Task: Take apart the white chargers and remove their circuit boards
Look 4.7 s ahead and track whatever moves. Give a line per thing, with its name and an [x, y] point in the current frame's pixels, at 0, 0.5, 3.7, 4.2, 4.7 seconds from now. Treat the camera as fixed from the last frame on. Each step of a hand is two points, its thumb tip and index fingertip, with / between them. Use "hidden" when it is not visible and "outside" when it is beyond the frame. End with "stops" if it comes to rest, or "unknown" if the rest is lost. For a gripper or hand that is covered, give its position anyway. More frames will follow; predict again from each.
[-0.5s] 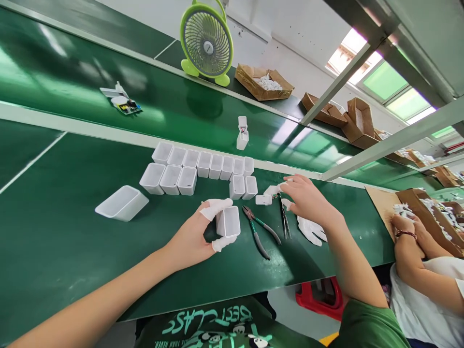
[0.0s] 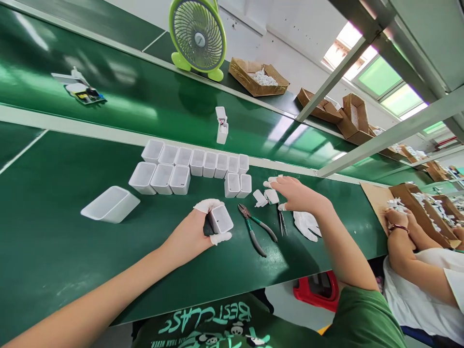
white charger shell: [221, 219] [227, 231] [226, 245] [230, 249] [229, 233]
circuit board with white plug cap: [270, 196] [277, 183] hidden [246, 257] [229, 229]
left hand: [227, 231]/[221, 206] [230, 247]/[226, 203] [230, 254]/[242, 214] [233, 270]/[244, 211] [228, 243]/[230, 210]
right hand: [288, 203]/[269, 193] [277, 197]/[277, 179] unknown

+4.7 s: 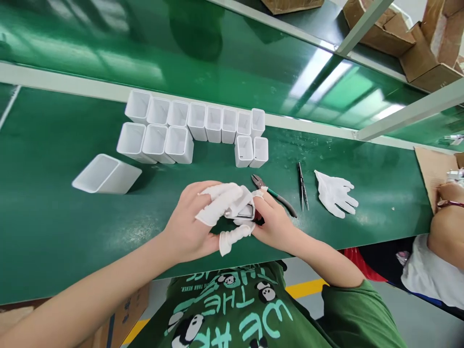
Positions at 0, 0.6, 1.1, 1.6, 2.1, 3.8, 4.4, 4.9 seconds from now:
white charger shell: [241, 210] [240, 213] [236, 209] [219, 209] [333, 244] [278, 243] [257, 235] [255, 242]
circuit board with white plug cap: [241, 205] [238, 207] [232, 205] [218, 205] [353, 244] [282, 211] [275, 208] [270, 206]
left hand: [240, 220]/[241, 185] [225, 211]/[241, 210] [227, 194]/[238, 177] [224, 195]/[233, 194] [228, 208]/[245, 204] [247, 273]/[262, 241] unknown
right hand: [244, 215]/[251, 218] [233, 217]/[239, 211] [242, 226]/[238, 220] [228, 230]/[229, 228] [314, 240]/[326, 236] [289, 246]/[270, 223] [257, 237]/[242, 232] [261, 245]/[254, 215]

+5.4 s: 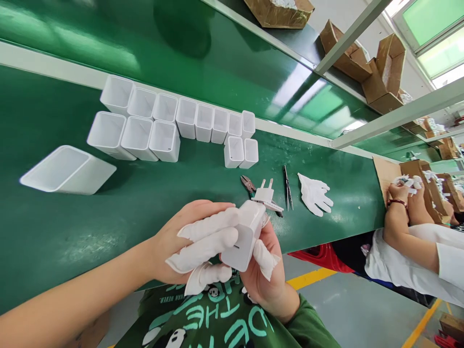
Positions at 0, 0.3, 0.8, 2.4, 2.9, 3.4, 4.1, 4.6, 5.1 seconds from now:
white charger shell: [243, 238] [328, 104] hidden hidden hidden hidden hidden hidden hidden
circuit board with white plug cap: [260, 203] [360, 93] hidden hidden hidden hidden hidden hidden hidden
white charger shell: [165, 140] [165, 140] [165, 140] [223, 173] [221, 179] [218, 192] [217, 199] stops
circuit board with white plug cap: hidden hidden [382, 120] [382, 120] [382, 120] [382, 120] [330, 129] [301, 134] [285, 150]
left hand: [223, 258]/[230, 231] [224, 251]/[234, 229] [210, 207]/[225, 181] [225, 197]/[229, 173] [229, 204]/[221, 167] [236, 213]/[226, 162] [219, 204]/[223, 175] [220, 205]/[232, 183] [223, 207]/[218, 174]
right hand: [252, 245]/[246, 213] [290, 135]/[302, 118] [295, 123]/[309, 102] unknown

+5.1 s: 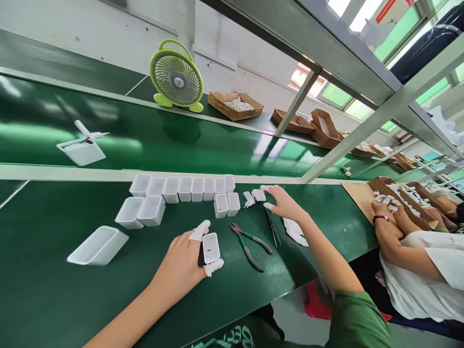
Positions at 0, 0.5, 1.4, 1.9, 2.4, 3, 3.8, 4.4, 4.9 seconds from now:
white charger shell: [210, 248] [213, 249] [213, 267] [210, 267] [219, 276] [222, 264] [236, 270] [277, 261] [299, 257]
circuit board with white plug cap: [257, 195] [250, 220] [227, 249] [230, 256] [215, 272] [218, 253] [243, 261] [284, 255] [308, 252]
left hand: [215, 255]/[208, 225] [218, 258]/[214, 228] [219, 267]/[221, 233] [219, 266]/[220, 230] [226, 297]/[226, 232] [206, 262]/[219, 247] [196, 249]/[215, 228] [208, 258]/[231, 244] [213, 266]/[232, 250]
right hand: [266, 207]/[261, 195] [264, 233]/[265, 202] [234, 291]/[233, 243] [235, 293]/[234, 248] [233, 287]/[217, 256] [223, 275]/[221, 252] [248, 285]/[244, 282] unknown

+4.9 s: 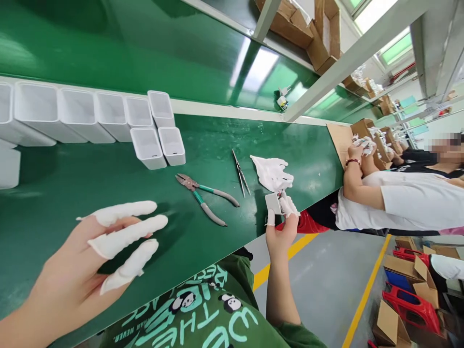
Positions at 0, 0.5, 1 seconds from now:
white charger shell: [273, 204] [264, 211] [151, 241]
circuit board with white plug cap: [283, 203] [275, 188] hidden
left hand: [144, 236]/[163, 218] [143, 243]/[159, 219] [128, 271]/[100, 234]
right hand: [273, 212]/[281, 202] [265, 218]/[265, 205] [161, 241]/[149, 226]

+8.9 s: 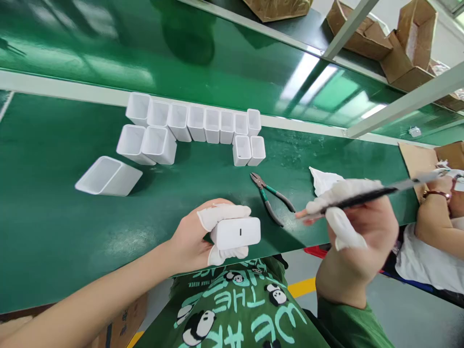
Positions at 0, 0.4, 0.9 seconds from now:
white charger shell: [237, 233] [234, 230] [232, 202]
metal tweezers: [359, 199] [296, 182] [293, 181]
left hand: [240, 212]/[240, 219] [242, 250]/[240, 213] [228, 204]/[228, 181]
right hand: [323, 203]/[332, 187] [301, 187]/[306, 177] [244, 222]/[252, 202]

